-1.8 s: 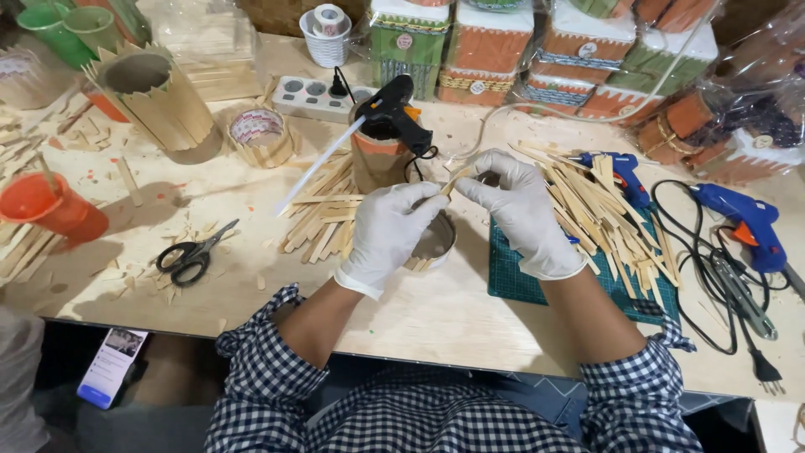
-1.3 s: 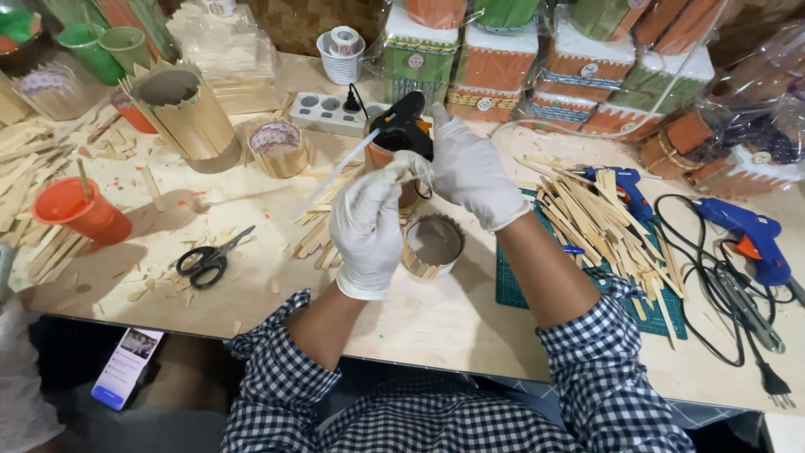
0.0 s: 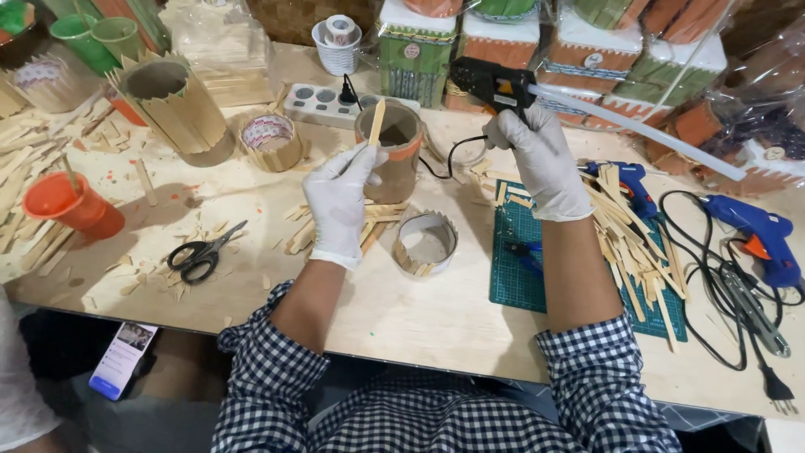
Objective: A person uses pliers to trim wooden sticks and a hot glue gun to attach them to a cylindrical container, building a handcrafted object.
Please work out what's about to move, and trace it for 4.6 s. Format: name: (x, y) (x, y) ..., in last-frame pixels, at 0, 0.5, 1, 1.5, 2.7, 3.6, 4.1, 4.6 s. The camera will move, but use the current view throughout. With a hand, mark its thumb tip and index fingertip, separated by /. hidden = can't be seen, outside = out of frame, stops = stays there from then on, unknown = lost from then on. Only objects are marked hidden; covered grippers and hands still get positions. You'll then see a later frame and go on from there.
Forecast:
black hot glue gun: (496, 86) (473, 85) (503, 79) (493, 93) (449, 134) (443, 139) (454, 113) (414, 96)
short pointed wooden stick: (376, 126) (413, 147) (393, 137) (386, 133) (386, 134) (384, 137) (366, 127) hidden
left hand: (378, 152)/(372, 139) (407, 171)/(402, 161) (392, 163)/(390, 155) (384, 160)/(382, 152) (388, 161)/(383, 154) (387, 163)/(381, 154) (367, 154)/(361, 147) (341, 204)/(327, 203)
right hand: (496, 115)/(499, 133) (420, 128)/(438, 126) (449, 118)/(469, 105) (463, 112)/(463, 130) (433, 156)/(441, 162) (431, 168)/(436, 156) (440, 146)/(458, 114) (417, 126)/(438, 106)

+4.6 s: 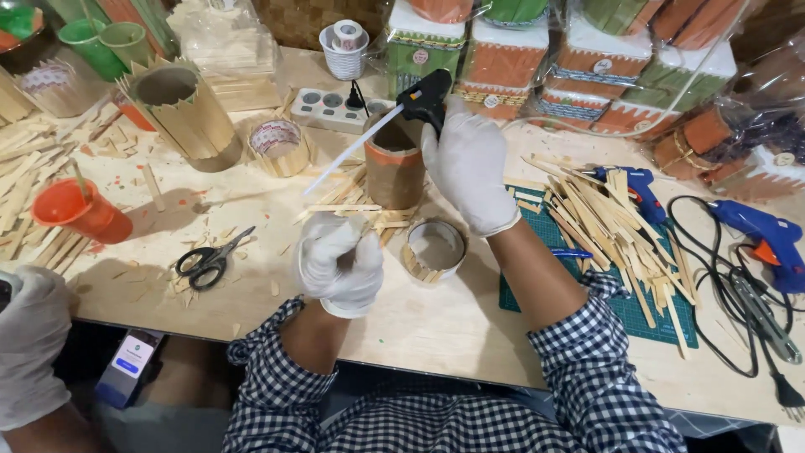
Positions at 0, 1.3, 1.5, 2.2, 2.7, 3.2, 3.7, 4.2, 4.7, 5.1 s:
black hot glue gun: (425, 99) (419, 120) stops
short pointed wooden stick: hidden (479, 214) (502, 209) (542, 195) (482, 227) (474, 231) (469, 231) stops
short cardboard ring partly covered with sticks: (434, 250) (434, 250) (445, 257) (457, 247) (468, 242) (468, 244) (467, 242) (466, 242) (465, 234) (472, 229)
left hand: (355, 208)/(340, 207) (474, 231)/(468, 248) (479, 235)/(479, 238) (477, 265)/(474, 247) (490, 255)/(481, 234) (486, 251)/(478, 237) (478, 240)/(472, 231) (481, 238)/(475, 230) (479, 233)/(470, 223) (479, 234)/(469, 224)
right hand: (428, 129)/(449, 110) (464, 232)/(465, 221) (490, 219)/(490, 214) (537, 208)/(538, 197) (499, 241)/(497, 228) (492, 244)/(490, 234) (490, 247)/(485, 233) (488, 238)/(484, 228) (497, 229)/(495, 221) (485, 245)/(492, 238)

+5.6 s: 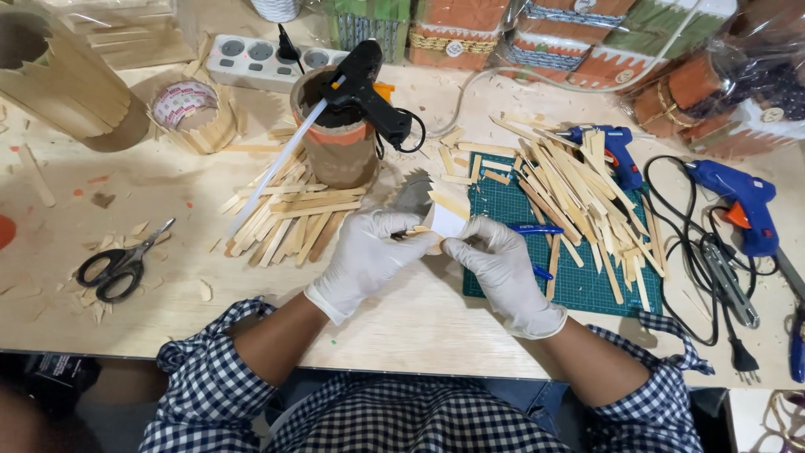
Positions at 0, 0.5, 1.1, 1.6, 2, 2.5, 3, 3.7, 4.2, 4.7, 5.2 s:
short cardboard ring partly covered with sticks: (434, 211) (434, 211) (425, 212) (431, 231) (439, 217) stops
left hand: (445, 240)/(436, 233) (452, 248)/(438, 228) (432, 246)/(423, 238) (433, 266)/(432, 253) (454, 274)/(429, 172) (440, 256)/(426, 181) (457, 269)/(405, 164) (445, 252)/(404, 153) (447, 252)/(407, 154) (456, 249)/(408, 150) (463, 238)/(406, 148)
right hand: (436, 244)/(445, 238) (437, 248)/(445, 236) (471, 249)/(476, 235) (539, 183)/(538, 180) (534, 176)/(540, 176) (494, 176)/(498, 174) (451, 165)/(464, 159) (528, 160)/(532, 146) (521, 173)/(518, 163) (628, 159)/(631, 152) (586, 186)/(588, 173)

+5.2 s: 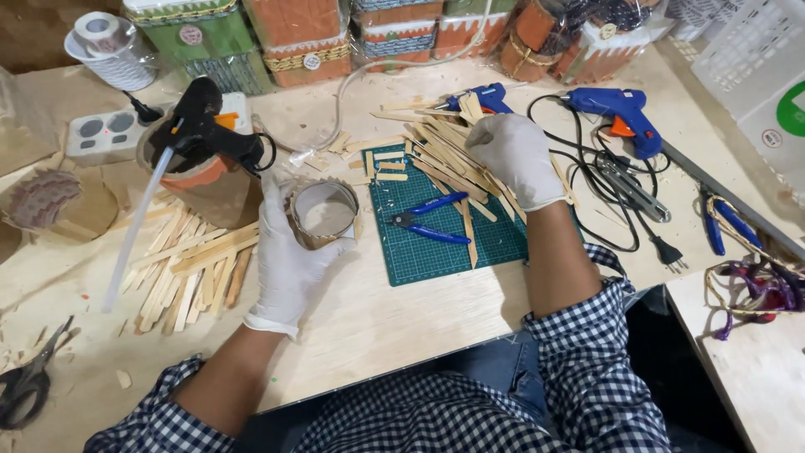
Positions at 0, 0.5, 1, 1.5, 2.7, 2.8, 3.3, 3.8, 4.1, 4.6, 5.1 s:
long flat wooden stick: hidden hidden hidden (423, 204) (383, 263) (385, 267) (389, 228) (370, 210) (369, 219) (363, 218) (358, 228)
blue-handled cutting pliers: (424, 219) (424, 219) (424, 219) (424, 219) (424, 219) (422, 238) (459, 156) (408, 206) (403, 214) (394, 218) (382, 226)
left hand: (360, 241)/(273, 175) (366, 256)/(268, 177) (364, 265)/(288, 216) (370, 269)/(358, 238) (378, 274)/(378, 259) (381, 275)/(382, 264) (388, 245)/(392, 211) (365, 218)/(379, 208) (369, 228)/(379, 208) (359, 222)/(372, 214) (362, 227)/(362, 213)
right hand: (471, 153)/(470, 141) (460, 171)/(468, 159) (483, 137)/(479, 128) (442, 173)/(429, 166) (437, 261)/(435, 209) (438, 260)/(437, 210) (466, 162)/(447, 136) (424, 211)/(397, 196) (421, 222)/(401, 210) (414, 220)/(393, 217) (403, 229)/(388, 225)

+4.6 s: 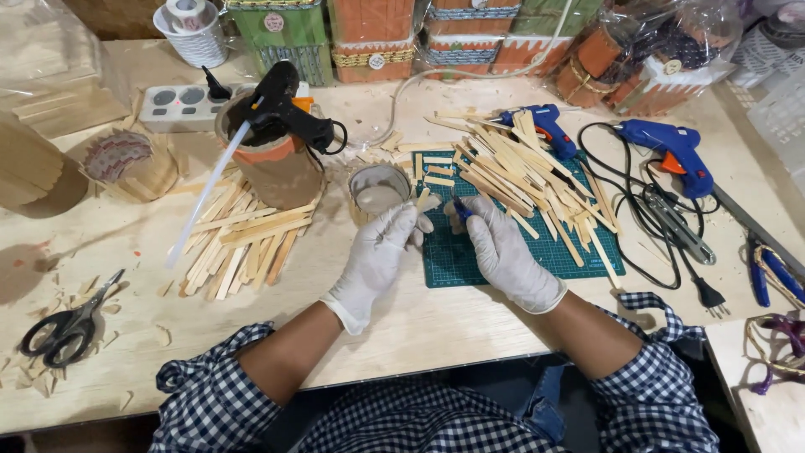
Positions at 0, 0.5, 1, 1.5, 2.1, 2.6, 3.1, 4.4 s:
blue-handled cutting pliers: (460, 210) (448, 217) (446, 217) (445, 218) (449, 222) (450, 221) (446, 219) (466, 200)
left hand: (415, 213)/(427, 207) (419, 217)/(420, 204) (424, 220)/(421, 205) stops
right hand: (475, 216)/(450, 212) (462, 224)/(443, 220) (455, 224)/(440, 217) (452, 225)/(441, 217) (449, 228)/(443, 223) (449, 228)/(448, 226) (448, 225)/(440, 215) (471, 205)/(453, 225)

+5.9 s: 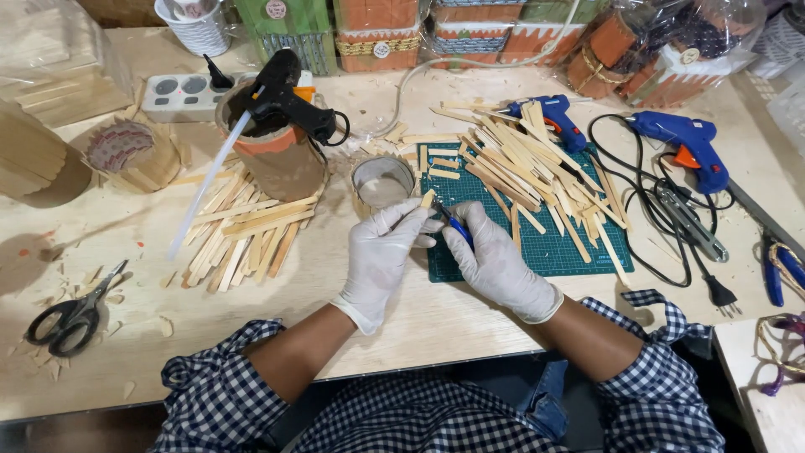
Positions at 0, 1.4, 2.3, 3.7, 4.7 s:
long flat wooden stick: (424, 205) (428, 211) (429, 211) (430, 210) (445, 214)
blue-handled cutting pliers: (453, 223) (455, 223) (455, 224) (456, 223) (480, 191)
left hand: (424, 215)/(423, 199) (428, 219)/(428, 205) (430, 219)/(429, 204) (430, 220)/(430, 206) (445, 225)/(445, 210)
right hand: (448, 228)/(452, 224) (448, 230)/(443, 215) (451, 232)/(444, 224) (450, 225)/(444, 212) (473, 201)/(460, 218)

